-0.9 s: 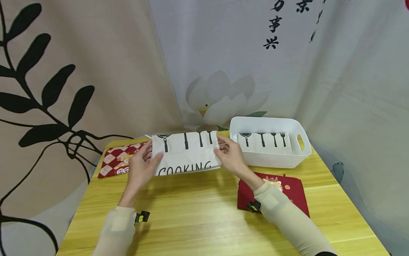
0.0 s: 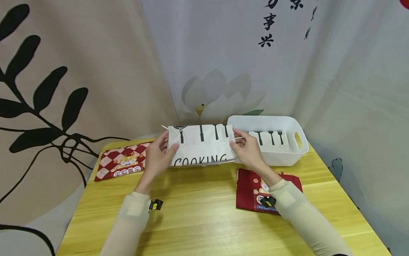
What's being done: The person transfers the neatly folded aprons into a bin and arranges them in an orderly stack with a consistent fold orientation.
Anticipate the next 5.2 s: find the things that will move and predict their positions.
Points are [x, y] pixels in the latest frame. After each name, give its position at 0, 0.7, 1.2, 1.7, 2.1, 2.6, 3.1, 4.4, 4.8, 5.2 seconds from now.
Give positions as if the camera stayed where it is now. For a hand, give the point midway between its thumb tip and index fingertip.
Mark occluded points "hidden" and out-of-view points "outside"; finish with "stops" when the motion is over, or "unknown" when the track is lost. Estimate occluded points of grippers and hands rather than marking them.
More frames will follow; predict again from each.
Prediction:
white folded apron with COOKING print: [201, 145] [216, 141] [226, 138] [237, 135] [245, 133] [253, 131] [260, 131] [262, 137] stops
left hand: [170, 136] [185, 131] [194, 128] [205, 125] [214, 123] [222, 121] [228, 121] [237, 125] stops
right hand: [228, 136] [242, 133] [252, 131] [262, 129] [270, 128] [279, 124] [285, 124] [288, 128] [284, 125] [280, 124]

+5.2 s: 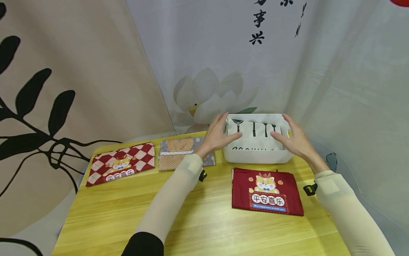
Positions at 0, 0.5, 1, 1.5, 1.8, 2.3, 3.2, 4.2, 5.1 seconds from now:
left hand: [230, 122] [225, 125] [221, 132] [220, 145] [222, 152] [229, 163] [236, 173] [235, 181] [236, 181]
right hand: [273, 122] [271, 127] [270, 134] [272, 142] [274, 146] [280, 157] [282, 173] [280, 182] [279, 183]

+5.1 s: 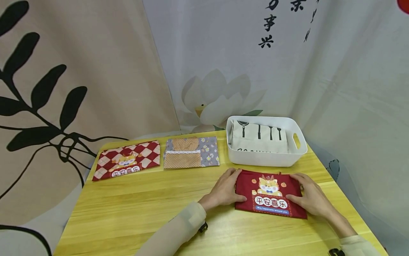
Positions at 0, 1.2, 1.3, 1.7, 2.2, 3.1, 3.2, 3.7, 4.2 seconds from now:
solid red folded apron with cartoon dog: [270, 193] [267, 191] [267, 191] [266, 191] [263, 190] [259, 186] [258, 186] [257, 180] [258, 174]
left hand: [240, 182] [235, 180] [235, 180] [234, 180] [231, 178] [223, 174] [223, 173] [221, 168] [221, 161]
right hand: [283, 186] [286, 181] [286, 181] [285, 182] [283, 180] [282, 174] [282, 172] [281, 167] [282, 161]

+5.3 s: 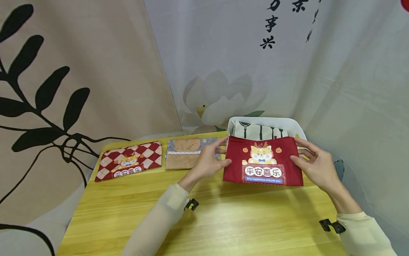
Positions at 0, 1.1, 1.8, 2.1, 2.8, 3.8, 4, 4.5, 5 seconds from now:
solid red folded apron with cartoon dog: [263, 161] [262, 148] [264, 141] [264, 139] [264, 136] stops
left hand: [227, 148] [227, 136] [229, 130] [230, 128] [230, 126] [232, 124] stops
right hand: [289, 148] [288, 134] [288, 128] [289, 126] [288, 124] [289, 120] [288, 120] [285, 121] [284, 122]

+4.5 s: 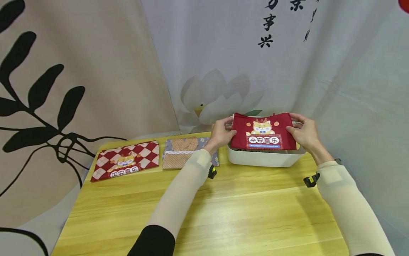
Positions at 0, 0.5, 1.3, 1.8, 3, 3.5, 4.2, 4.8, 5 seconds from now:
solid red folded apron with cartoon dog: [263, 132] [261, 134] [259, 141] stops
left hand: [232, 124] [232, 125] [237, 123] [234, 123] [206, 134] [192, 140] unknown
right hand: [283, 120] [282, 121] [280, 120] [276, 121] [249, 130] [231, 133] [210, 138] [192, 143] [187, 144]

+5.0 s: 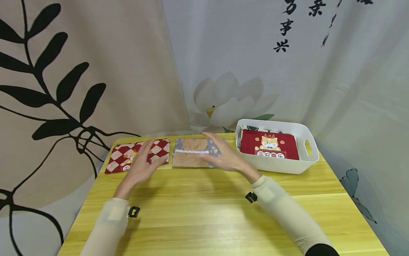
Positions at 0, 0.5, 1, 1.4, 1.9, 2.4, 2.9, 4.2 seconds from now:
right hand: [197, 144] [188, 147] [178, 148] [172, 149] [162, 149] [158, 150] [157, 149] [158, 154]

